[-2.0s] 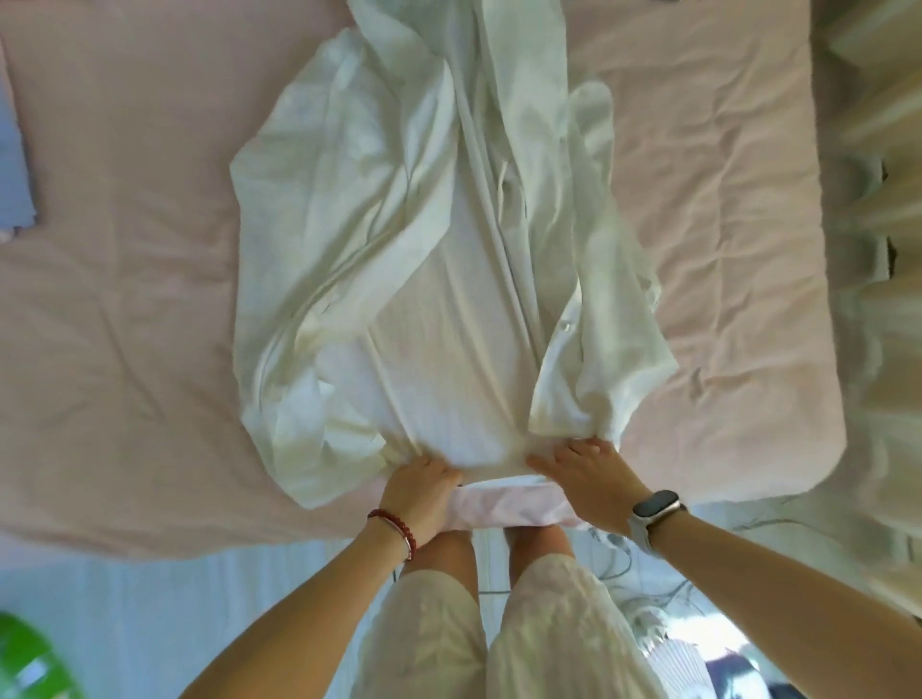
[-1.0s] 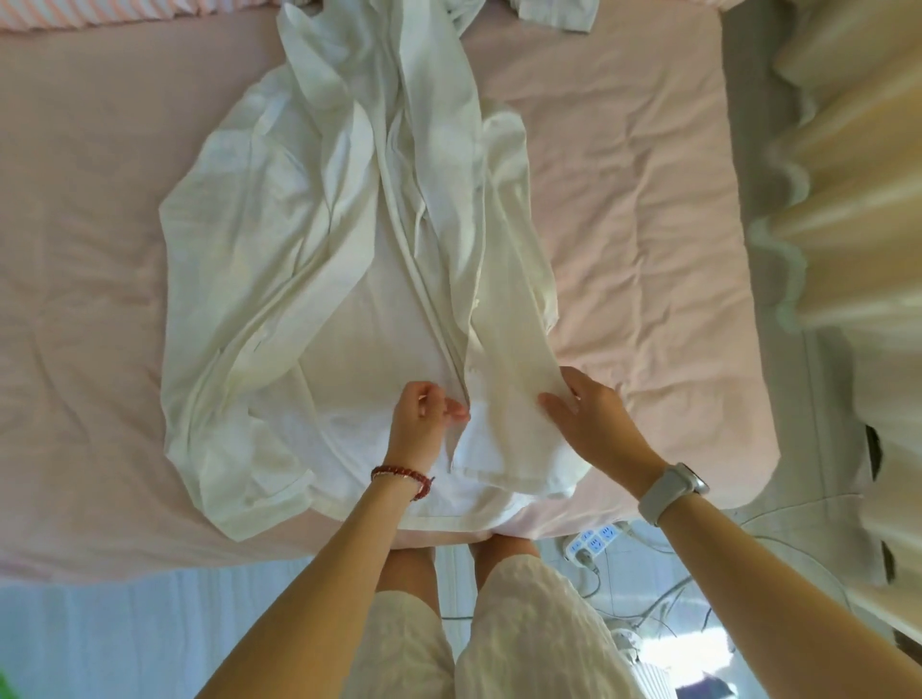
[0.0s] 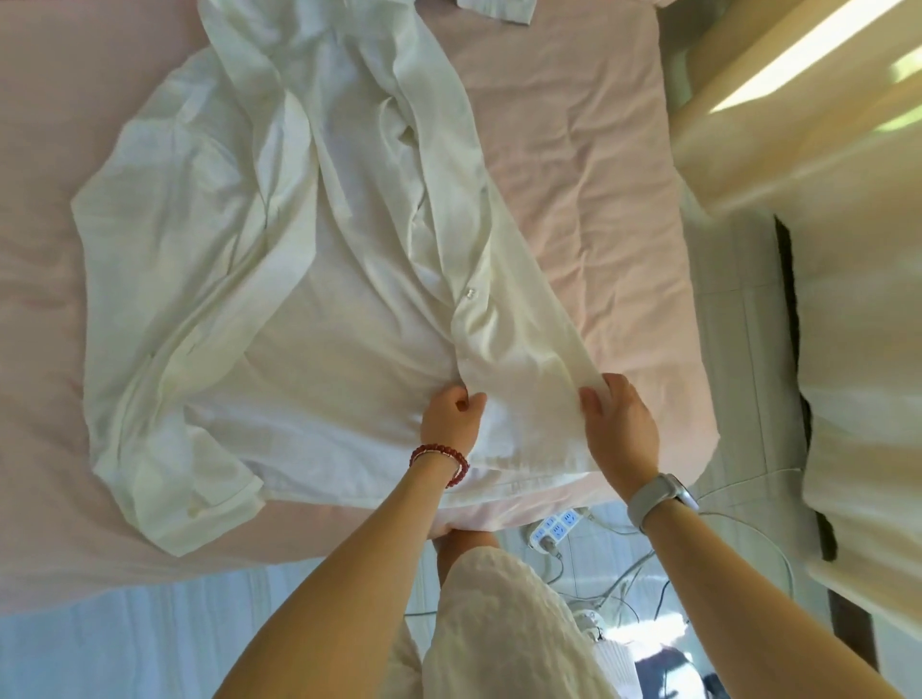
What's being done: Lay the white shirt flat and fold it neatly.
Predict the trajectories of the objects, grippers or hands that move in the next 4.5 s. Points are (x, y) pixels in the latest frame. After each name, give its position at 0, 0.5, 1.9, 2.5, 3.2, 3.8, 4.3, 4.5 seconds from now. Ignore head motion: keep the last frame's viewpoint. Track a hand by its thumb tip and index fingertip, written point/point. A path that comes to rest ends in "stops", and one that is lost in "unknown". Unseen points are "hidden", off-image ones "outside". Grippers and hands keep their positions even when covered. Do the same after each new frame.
white button-up shirt: (331, 259) (321, 282) (352, 288) (360, 266) (364, 262) (357, 240) (365, 219) (365, 230)
left hand: (477, 395)/(469, 412) (353, 479)/(347, 486) (353, 63)/(363, 71) (378, 27)/outside (411, 111)/(393, 67) outside/(336, 4) outside (353, 43)/(368, 42)
right hand: (592, 386)/(599, 383) (519, 441)/(513, 428) (467, 146)/(473, 114) (473, 93)/(478, 55) (469, 111)/(458, 88) (465, 147)/(465, 132) (481, 149)/(473, 130) (473, 144)/(469, 114)

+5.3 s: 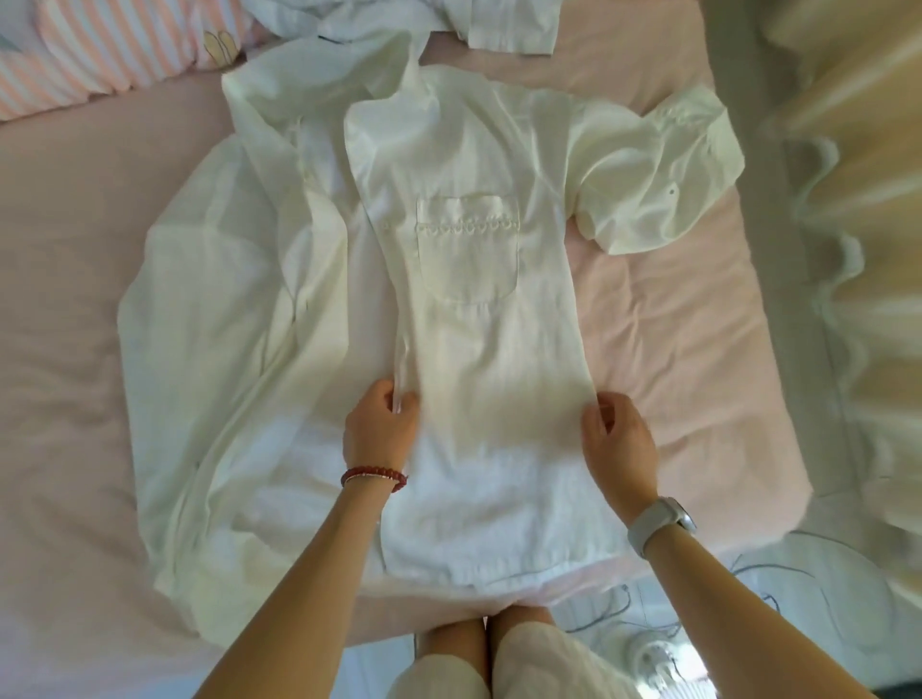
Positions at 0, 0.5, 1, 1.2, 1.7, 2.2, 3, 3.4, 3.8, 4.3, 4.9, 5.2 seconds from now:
white button-up shirt: (396, 324) (399, 331) (390, 347) (389, 341) (392, 348) (386, 361) (319, 368) (223, 373) (349, 355) (347, 366) (376, 357) (374, 366)
left hand: (408, 394)/(406, 412) (412, 430)/(400, 430) (401, 481)/(408, 506) (445, 526)/(440, 538) (437, 552)/(424, 552) (257, 513)/(210, 495) (114, 436)/(124, 408) (90, 451)/(107, 403) (263, 470)/(275, 451) (234, 537)/(230, 540) (262, 571)/(234, 549) (215, 585)/(194, 562)
right hand: (590, 405)/(590, 399) (612, 461)/(613, 471) (652, 484)/(652, 488) (646, 500)/(643, 494) (657, 530)/(650, 476) (471, 501)/(461, 463) (275, 204)/(266, 236) (139, 39)/(103, 59) (360, 281)/(384, 254) (278, 499)/(271, 482) (409, 566)/(419, 559) (418, 565)/(414, 570)

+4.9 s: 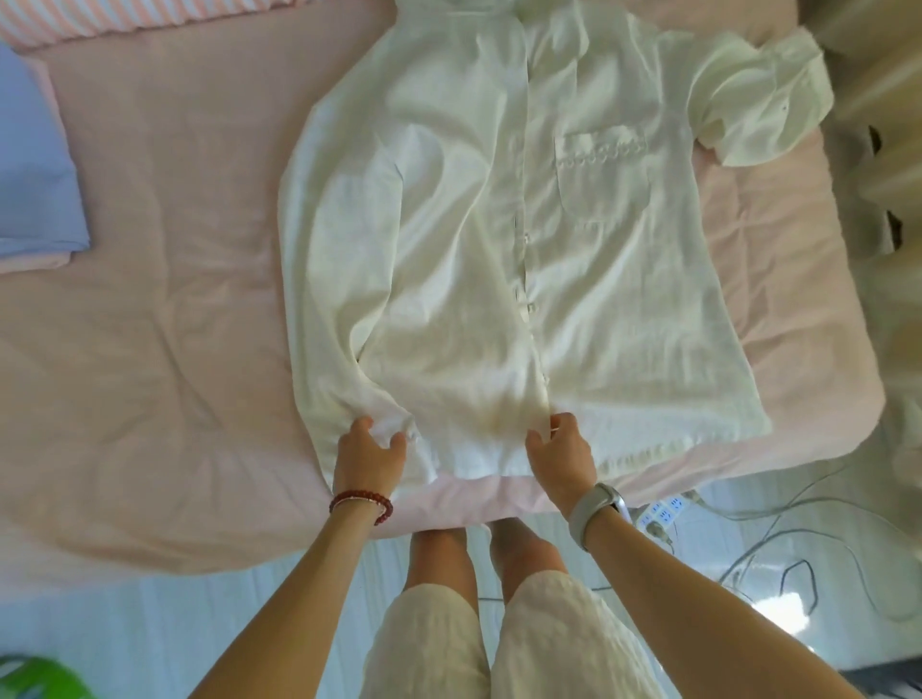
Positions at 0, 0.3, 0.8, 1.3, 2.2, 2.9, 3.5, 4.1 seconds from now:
white button-up shirt: (519, 238) (521, 242) (519, 246) (520, 249) (500, 256) (501, 228) (500, 252) (503, 234)
left hand: (399, 430)/(366, 418) (353, 444)/(330, 425) (371, 439)/(350, 420) (358, 447)/(354, 472) (339, 223)/(318, 204) (297, 123)/(276, 108) (406, 163)/(398, 116) (290, 343)/(287, 349)
right hand: (535, 430)/(542, 427) (547, 426)/(542, 431) (556, 455)/(548, 454) (541, 445)/(541, 456) (508, 241)/(507, 229) (483, 91)/(500, 53) (458, 186)/(449, 149) (431, 370)/(417, 336)

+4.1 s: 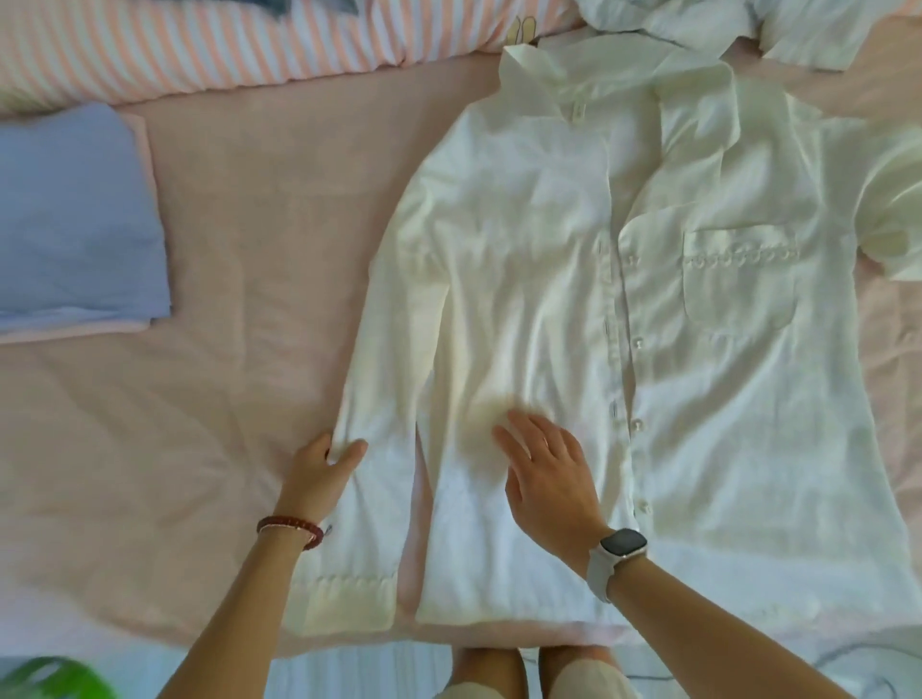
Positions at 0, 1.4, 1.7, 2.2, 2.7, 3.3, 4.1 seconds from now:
white button-up shirt: (612, 339) (607, 354) (620, 346) (637, 355) (630, 353) (632, 357) (627, 362)
left hand: (363, 438)/(360, 444) (465, 256)/(477, 234) (518, 226)/(514, 215) (507, 196)/(498, 214) (564, 349)/(571, 301) (517, 292)/(520, 282) (458, 357)/(471, 359)
right hand: (515, 483)/(500, 441) (708, 382)/(693, 404) (679, 417)/(676, 438) (820, 405)/(802, 401) (741, 429)/(743, 380) (816, 487)/(805, 453) (762, 475)/(761, 467)

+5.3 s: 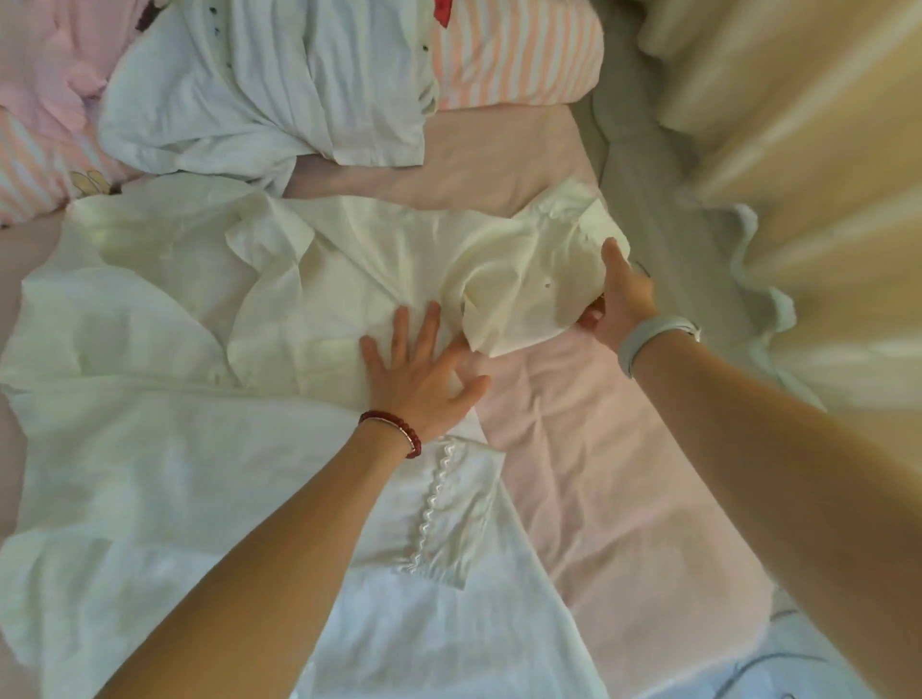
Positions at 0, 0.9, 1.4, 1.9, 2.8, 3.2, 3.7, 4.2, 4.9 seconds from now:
white button-up shirt: (259, 461) (281, 396) (360, 381) (329, 340) (290, 387) (348, 355) (336, 360) (340, 330) (337, 332)
left hand: (483, 375)/(471, 322) (517, 279)/(523, 225) (576, 233)/(572, 230) (523, 254)/(526, 207) (516, 358)/(517, 346) (564, 313)/(576, 269) (574, 372)/(588, 309) (570, 298)/(564, 249) (589, 285)/(585, 284)
right hand: (597, 247)/(586, 267) (639, 340)/(629, 308) (717, 315)/(705, 321) (760, 304)/(743, 315) (686, 421)/(707, 437) (842, 317)/(859, 312) (680, 322)/(679, 329) (703, 341)/(721, 306) (677, 338)/(670, 362)

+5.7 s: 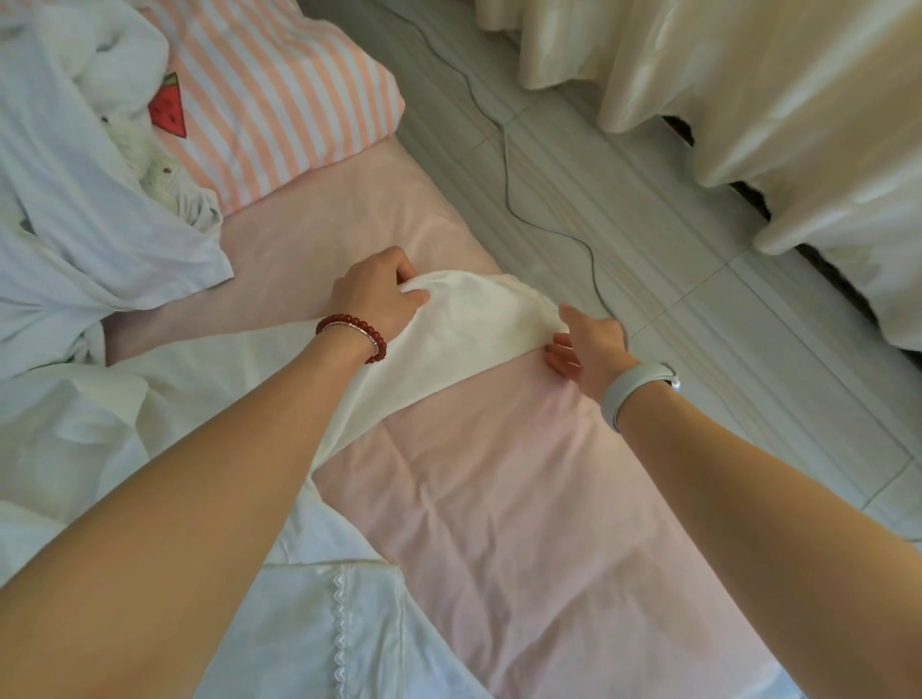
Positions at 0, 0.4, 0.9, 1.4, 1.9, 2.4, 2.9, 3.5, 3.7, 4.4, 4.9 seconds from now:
white button-up shirt: (144, 504) (172, 569) outside (192, 673) outside outside outside outside outside (177, 688) (151, 654)
left hand: (425, 288)/(415, 281) (429, 406)/(416, 357) outside/(50, 514) outside outside outside outside outside outside outside/(147, 652) outside
right hand: (557, 308)/(554, 322) (537, 298)/(536, 289) (176, 550)/(176, 550) outside outside outside outside outside outside (204, 642)/(195, 579) (86, 400)/(132, 370)

